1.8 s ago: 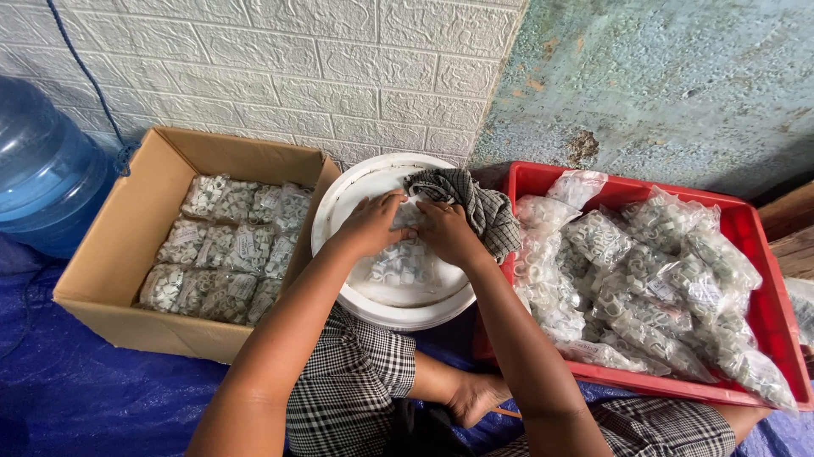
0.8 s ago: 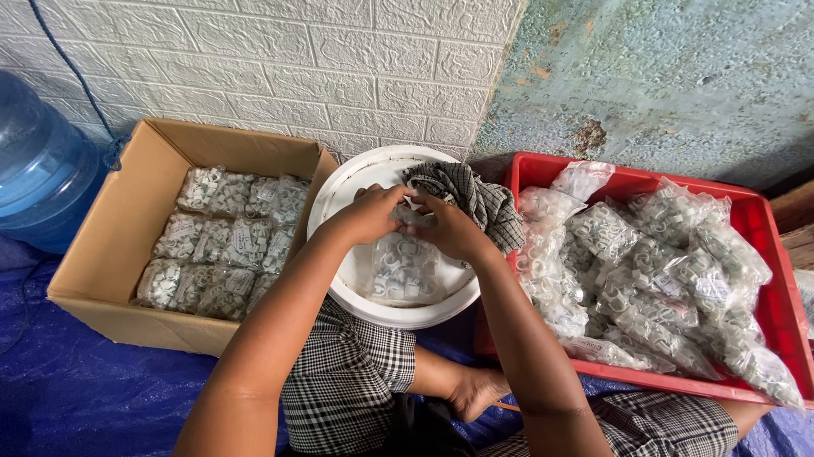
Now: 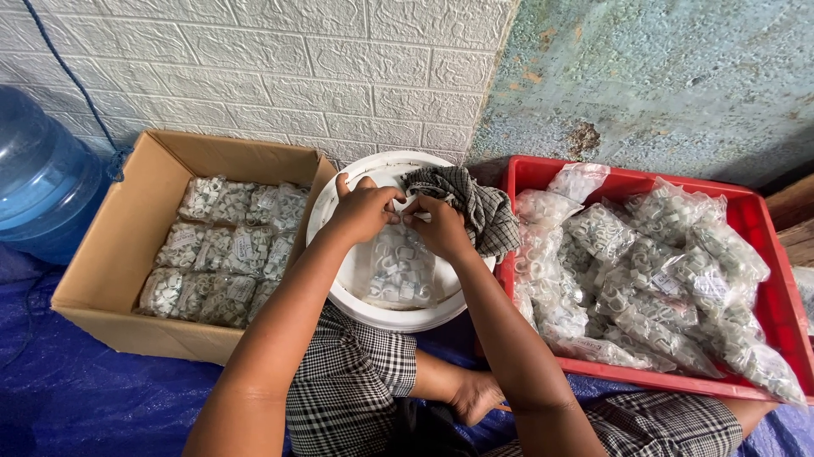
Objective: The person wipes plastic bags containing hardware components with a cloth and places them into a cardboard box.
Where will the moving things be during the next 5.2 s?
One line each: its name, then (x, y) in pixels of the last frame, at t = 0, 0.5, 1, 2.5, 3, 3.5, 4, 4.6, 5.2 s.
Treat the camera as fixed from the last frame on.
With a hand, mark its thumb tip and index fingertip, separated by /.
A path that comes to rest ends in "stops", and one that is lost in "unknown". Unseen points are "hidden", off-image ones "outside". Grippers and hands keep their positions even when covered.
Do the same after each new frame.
clear plastic bag of white cable clips: (399, 263) (401, 265) (394, 264) (392, 269) (403, 219) (392, 218) (394, 217) (396, 228) (400, 243)
grey checkered cloth: (478, 206) (478, 206) (478, 206) (478, 206) (478, 206) (478, 206) (478, 206) (459, 210) (443, 208)
left hand: (399, 221)/(396, 204) (394, 214)/(393, 214) (383, 208)/(394, 196) (387, 225)/(397, 217) (392, 214)/(393, 206) (382, 253)/(395, 214) (387, 257)/(405, 207) (402, 260)/(383, 198) (395, 267)/(393, 207)
right hand: (408, 220)/(408, 218) (412, 220)/(407, 218) (405, 218)/(401, 200) (391, 248)/(411, 203) (408, 225)/(408, 197) (403, 260)/(393, 239) (395, 268)/(388, 247) (436, 220)/(428, 218) (391, 239)/(377, 225)

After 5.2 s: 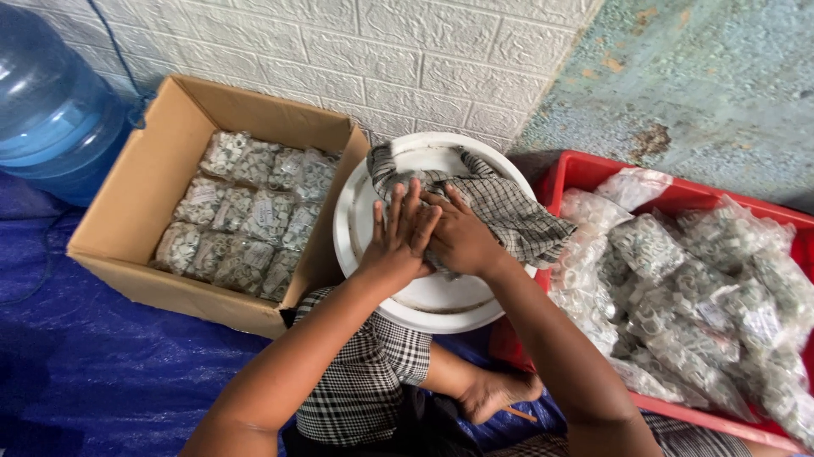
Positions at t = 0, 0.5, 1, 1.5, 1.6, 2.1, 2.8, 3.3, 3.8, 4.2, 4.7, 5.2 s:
clear plastic bag of white cable clips: (438, 242) (440, 256) (440, 254) (444, 261) hidden hidden hidden hidden (440, 240) (432, 244) stops
grey checkered cloth: (493, 212) (492, 205) (499, 197) (503, 207) (496, 205) (498, 207) (509, 218) (507, 219) (513, 216) stops
left hand: (428, 264)/(437, 204) (436, 266)/(440, 212) (439, 269)/(442, 209) (437, 269)/(451, 216) (437, 274)/(458, 228) (434, 268)/(451, 215) (436, 265)/(455, 213) (436, 267)/(451, 211) (445, 275)/(443, 211) (425, 285)/(432, 219) (417, 295)/(435, 198) (414, 289)/(433, 200)
right hand: (429, 236)/(415, 219) (414, 213)/(413, 191) (421, 194)/(416, 175) (415, 219)/(421, 202) (419, 235)/(411, 223) (435, 238)/(428, 205) (434, 231)/(429, 200) (444, 225)/(428, 203) (450, 231)/(450, 191) (429, 292)/(439, 198) (427, 296)/(448, 197) (424, 285)/(444, 205)

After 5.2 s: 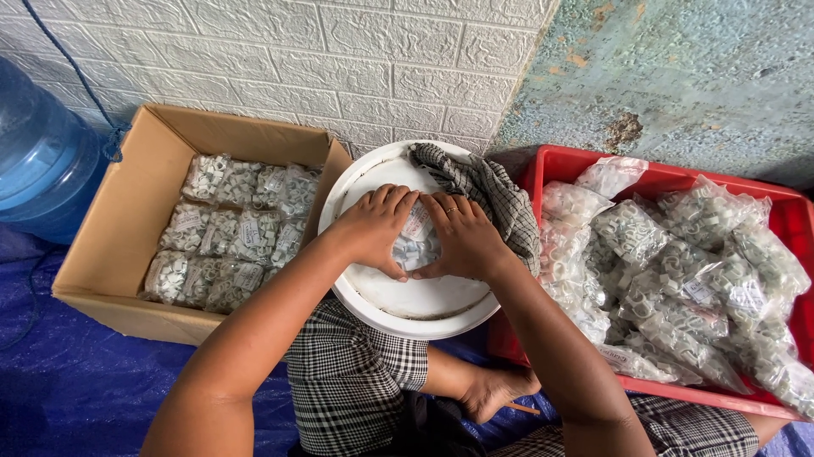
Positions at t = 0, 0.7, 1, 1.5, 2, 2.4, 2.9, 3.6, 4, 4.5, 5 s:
clear plastic bag of white cable clips: (416, 237) (358, 217) (297, 205) (240, 183) (277, 194) (281, 195) (284, 193) (275, 193) (275, 183) (271, 177) (271, 177)
left hand: (402, 283)/(414, 194) (342, 256)/(351, 169) (282, 241)/(283, 158) (220, 174)/(218, 143) (260, 194)/(275, 167) (272, 212)/(286, 172) (271, 213)/(282, 168) (263, 208)/(264, 179) (262, 196)/(234, 170) (349, 186)/(336, 144) (411, 274)/(415, 223)
right hand: (412, 278)/(426, 197) (365, 256)/(365, 166) (300, 241)/(296, 156) (259, 209)/(242, 140) (280, 216)/(283, 164) (283, 186)/(271, 155) (268, 203)/(285, 169) (267, 206)/(284, 177) (256, 193)/(283, 182) (333, 182)/(337, 151) (414, 264)/(426, 227)

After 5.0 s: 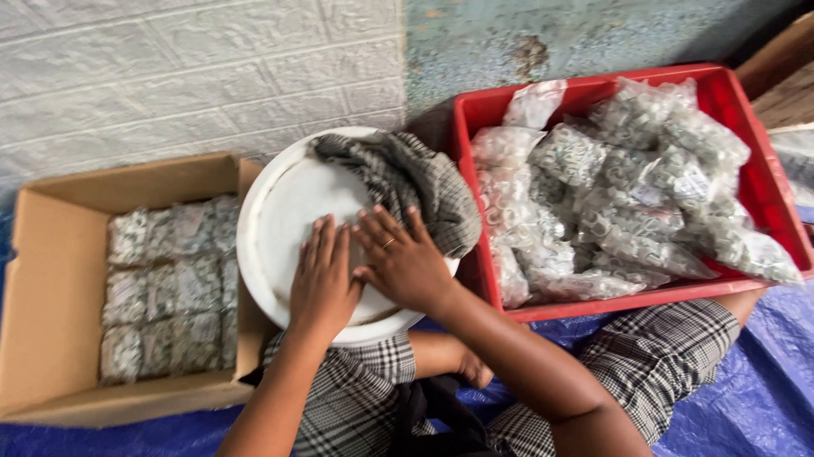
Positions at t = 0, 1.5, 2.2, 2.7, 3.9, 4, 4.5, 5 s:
clear plastic bag of white cable clips: (505, 145) (505, 145) (505, 145) (505, 145) (505, 145) (505, 145) (505, 145) (517, 133)
left hand: (361, 279)/(345, 228) (351, 271)/(338, 226) (349, 268)/(338, 225) (350, 271)/(341, 223) (486, 168)/(501, 127) (484, 180)/(498, 126) (451, 166)/(469, 139) (471, 182)/(488, 142)
right hand: (357, 271)/(356, 228) (347, 268)/(346, 229) (345, 267)/(347, 230) (346, 266)/(344, 227) (492, 200)/(510, 142) (491, 189)/(512, 135) (476, 170)/(505, 119) (483, 188)/(509, 146)

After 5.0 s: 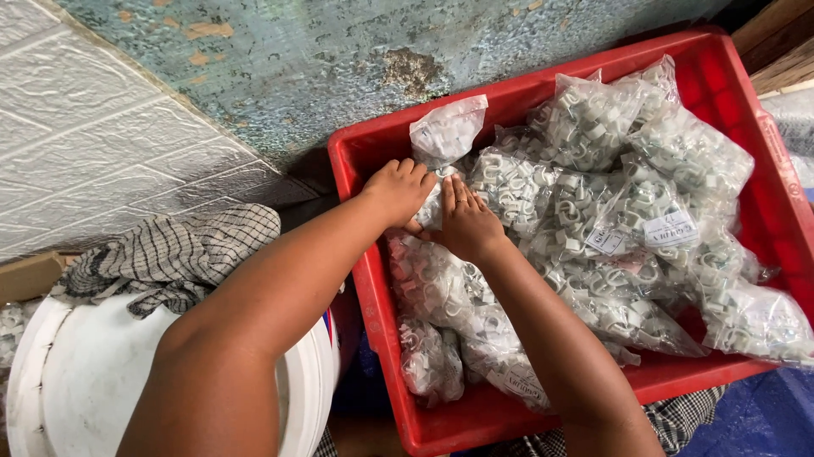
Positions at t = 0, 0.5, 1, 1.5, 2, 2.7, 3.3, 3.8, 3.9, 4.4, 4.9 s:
grey checkered cloth: (175, 256) (175, 256) (175, 256) (175, 256) (175, 256) (175, 256) (175, 256) (204, 369) (180, 382) (206, 350) (218, 340)
clear plastic bag of white cable clips: (432, 198) (444, 204) (394, 314) outside outside outside outside hidden hidden hidden hidden
left hand: (411, 224)/(425, 173) (414, 223)/(429, 171) (390, 280)/(400, 190) (216, 407)/(194, 334) outside/(186, 328) (191, 418)/(168, 321) (209, 396)/(163, 329) (234, 398)/(152, 333) (226, 398)/(131, 341) (210, 402)/(135, 342) (239, 416)/(153, 336)
right hand: (421, 240)/(449, 179) (429, 236)/(446, 178) (406, 293)/(418, 208) (228, 440)/(214, 348) (214, 424)/(220, 323) (209, 399)/(186, 350) (226, 286)/(174, 253) (178, 449)/(188, 416) (157, 456)/(174, 405) (193, 410)/(178, 370) (222, 391)/(191, 364)

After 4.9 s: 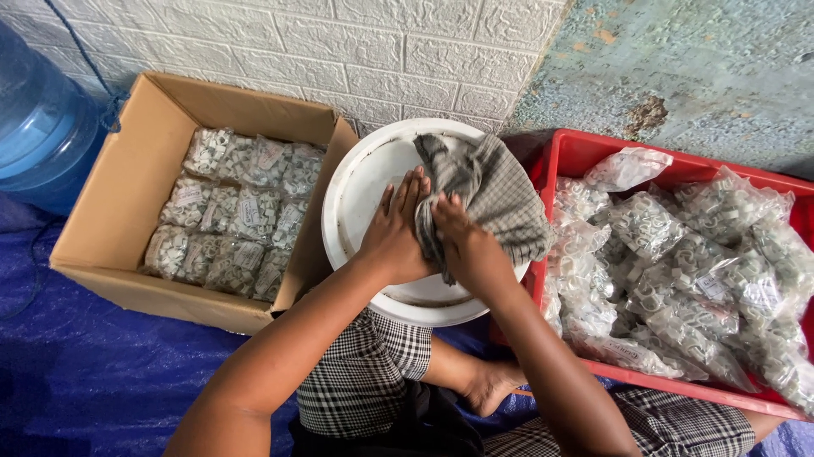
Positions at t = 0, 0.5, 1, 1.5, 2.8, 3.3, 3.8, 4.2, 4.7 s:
grey checkered cloth: (486, 197) (493, 212) (492, 210) (488, 193) (487, 223) (488, 230) (499, 229) (494, 228) (505, 218)
clear plastic bag of white cable clips: hidden (407, 269) hidden hidden (393, 257) (384, 258) (396, 267) (401, 280) hidden
left hand: (439, 259)/(424, 179) (433, 244)/(429, 187) (449, 257)/(428, 178) (452, 292)/(449, 192) (412, 189)/(419, 206) (381, 177)/(397, 170) (438, 205)/(435, 176) (438, 212)/(434, 174) (468, 258)/(435, 181)
right hand: (444, 235)/(432, 209) (439, 242)/(431, 215) (437, 248)/(431, 219) (432, 213)/(425, 202) (428, 263)/(420, 262) (428, 268)/(407, 270) (456, 263)/(430, 260) (455, 272)/(436, 249) (467, 255)/(446, 211)

